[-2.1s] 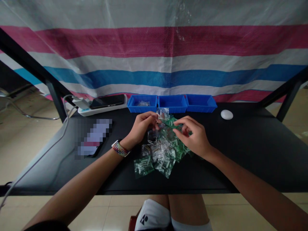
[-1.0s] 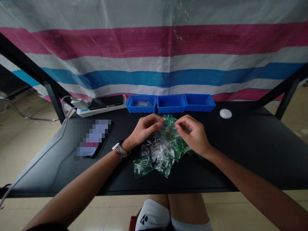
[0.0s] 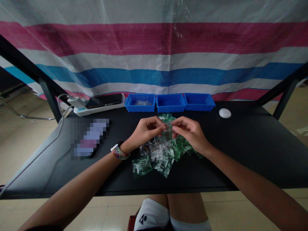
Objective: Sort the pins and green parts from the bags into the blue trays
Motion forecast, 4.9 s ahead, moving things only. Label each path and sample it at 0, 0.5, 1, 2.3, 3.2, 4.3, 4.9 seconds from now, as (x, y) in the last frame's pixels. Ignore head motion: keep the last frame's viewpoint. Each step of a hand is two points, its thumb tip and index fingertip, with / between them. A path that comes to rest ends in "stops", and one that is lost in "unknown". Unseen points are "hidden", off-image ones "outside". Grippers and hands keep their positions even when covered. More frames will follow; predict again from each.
clear bag of small parts: (169, 130) (168, 129) (172, 127) (149, 104) (142, 103) stops
green bag of small parts: hidden hidden hidden (179, 124) (179, 120) (169, 124) (168, 123)
left hand: (169, 129)/(164, 130) (165, 121)/(167, 136) (169, 127)/(165, 132) (148, 106)/(146, 109) (161, 119)/(163, 117) (165, 122)/(161, 132) (167, 125)/(167, 129)
right hand: (172, 128)/(172, 126) (173, 127)/(173, 127) (177, 125)/(176, 114) (177, 125)/(175, 121) (185, 113)/(184, 119) (172, 126)/(174, 125) (178, 126)/(170, 124)

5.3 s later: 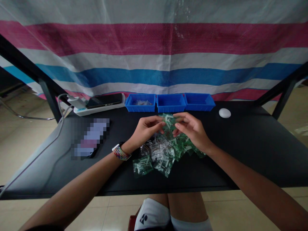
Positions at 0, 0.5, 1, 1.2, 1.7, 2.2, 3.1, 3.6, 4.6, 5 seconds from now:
green bag of small parts: (169, 123) (169, 123) (171, 122) (171, 121) (185, 107) (199, 102) stops
left hand: (168, 124)/(167, 126) (163, 118)/(164, 132) (167, 125)/(167, 130) (167, 124)/(166, 129) (164, 127)/(166, 129) (162, 127)/(165, 128) (163, 125)/(167, 120) (163, 127)/(170, 123) (167, 125)/(164, 128) (162, 118)/(164, 130)
right hand: (175, 124)/(174, 117) (176, 125)/(174, 124) (181, 123)/(172, 122) (180, 120)/(176, 111) (188, 108)/(187, 106) (200, 105)/(199, 98) (188, 113)/(183, 111) (173, 124)/(165, 116) (172, 122)/(170, 120) (175, 122)/(170, 120)

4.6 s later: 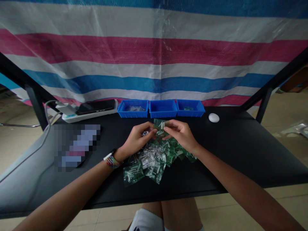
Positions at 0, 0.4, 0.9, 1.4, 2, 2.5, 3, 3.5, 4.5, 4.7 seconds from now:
green bag of small parts: (160, 126) (159, 128) (160, 127) (161, 126) (159, 127) (161, 128) (188, 109) stops
thin metal pin: hidden hidden hidden hidden hidden hidden hidden (186, 128) (162, 131) (163, 129)
left hand: (158, 131)/(155, 134) (153, 124)/(155, 136) (156, 129)/(158, 128) (157, 127)/(153, 135) (157, 127)/(157, 133) (159, 130)/(159, 131) (157, 135)/(162, 132) (155, 133)/(160, 133) (158, 131)/(157, 136) (158, 131)/(156, 134)
right hand: (163, 129)/(161, 126) (166, 128)/(161, 126) (171, 127)/(164, 117) (165, 126)/(166, 127) (169, 130)/(159, 127) (164, 128)/(162, 126) (194, 110)/(190, 104) (188, 128)/(193, 131) (166, 131)/(166, 131) (167, 128)/(166, 126)

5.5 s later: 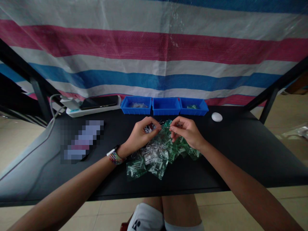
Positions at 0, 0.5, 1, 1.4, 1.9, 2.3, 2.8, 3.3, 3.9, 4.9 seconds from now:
thin metal pin: (166, 128) (166, 128) (165, 127) (173, 102) (166, 105) stops
left hand: (161, 129)/(159, 129) (161, 128)/(160, 132) (160, 128)/(159, 129) (149, 123)/(153, 120) (143, 124)/(149, 120) (146, 123)/(153, 122) (149, 125)/(156, 122) (152, 128)/(158, 128) (150, 121)/(150, 121) (154, 123)/(153, 126)
right hand: (169, 129)/(172, 128) (167, 130)/(172, 129) (169, 127)/(172, 126) (178, 102)/(177, 103) (160, 119)/(156, 120) (161, 123)/(156, 126) (160, 123)/(158, 125) (161, 121)/(159, 123) (160, 124)/(156, 121) (161, 126)/(165, 125)

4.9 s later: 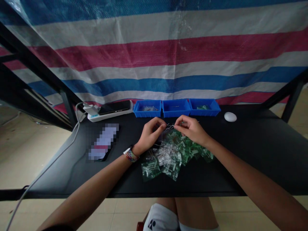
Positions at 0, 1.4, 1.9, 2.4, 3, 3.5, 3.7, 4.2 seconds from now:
thin metal pin: (170, 126) (171, 126) (170, 126) (172, 123) (178, 107) stops
thin metal pin: hidden hidden hidden hidden (195, 123) (192, 117) (180, 122) (171, 129)
right hand: (172, 128)/(176, 126) (176, 128)/(179, 131) (175, 128)/(175, 130) (177, 123)/(178, 123) (196, 113)/(194, 114) (194, 120)/(194, 120) (184, 123)/(185, 123) (176, 129)/(176, 131)

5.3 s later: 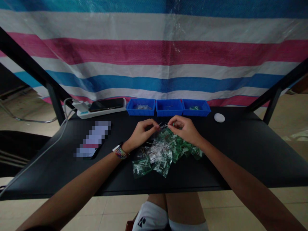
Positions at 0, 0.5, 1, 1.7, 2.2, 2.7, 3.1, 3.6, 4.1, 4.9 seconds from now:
thin metal pin: (164, 126) (164, 125) (173, 110) (170, 107) stops
left hand: (160, 126)/(159, 131) (160, 126)/(158, 127) (153, 124)/(156, 124) (153, 127)/(161, 125) (154, 127)/(160, 128) (155, 128)/(160, 129) (155, 128)/(160, 125) (158, 123)/(157, 127) (159, 125)/(158, 127) (158, 123)/(156, 124)
right hand: (168, 127)/(169, 126) (167, 125)/(171, 124) (176, 111)/(179, 112) (168, 122)/(163, 124) (167, 126)/(164, 129) (165, 127)/(162, 125) (167, 122)/(166, 119) (166, 122)/(167, 119) (167, 123)/(166, 120) (166, 124)/(167, 125)

